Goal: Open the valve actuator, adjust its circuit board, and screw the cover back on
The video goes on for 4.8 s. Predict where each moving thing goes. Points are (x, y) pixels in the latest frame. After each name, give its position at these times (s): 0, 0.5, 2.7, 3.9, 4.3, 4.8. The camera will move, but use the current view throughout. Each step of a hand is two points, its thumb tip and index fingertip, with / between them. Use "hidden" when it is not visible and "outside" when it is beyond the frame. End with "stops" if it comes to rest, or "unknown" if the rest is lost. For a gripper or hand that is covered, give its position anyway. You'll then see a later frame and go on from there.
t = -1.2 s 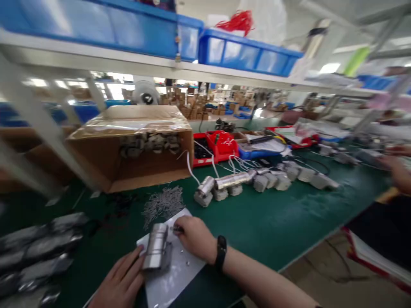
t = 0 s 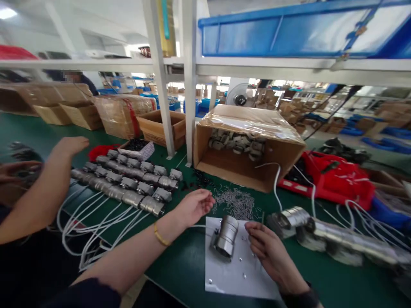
small black screwdriver: hidden (247, 244) (243, 253) (241, 238) (259, 248) (244, 254)
left hand: (211, 194)/(213, 198) (207, 233)/(206, 235) (209, 232)/(222, 231) unknown
right hand: (250, 229)/(248, 228) (240, 242)/(237, 243) (238, 253)/(230, 247) (245, 244)/(244, 245) (240, 245)/(241, 246) (239, 250)/(232, 248)

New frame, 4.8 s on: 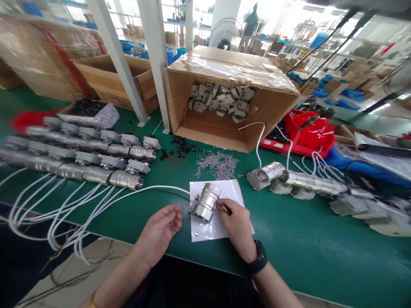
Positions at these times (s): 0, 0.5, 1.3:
small black screwdriver: (226, 209) (233, 240) (234, 235)
left hand: (179, 213)/(178, 209) (186, 219)/(186, 223) (179, 219)/(181, 208)
right hand: (222, 206)/(215, 205) (220, 231)/(214, 223) (224, 228)/(220, 227)

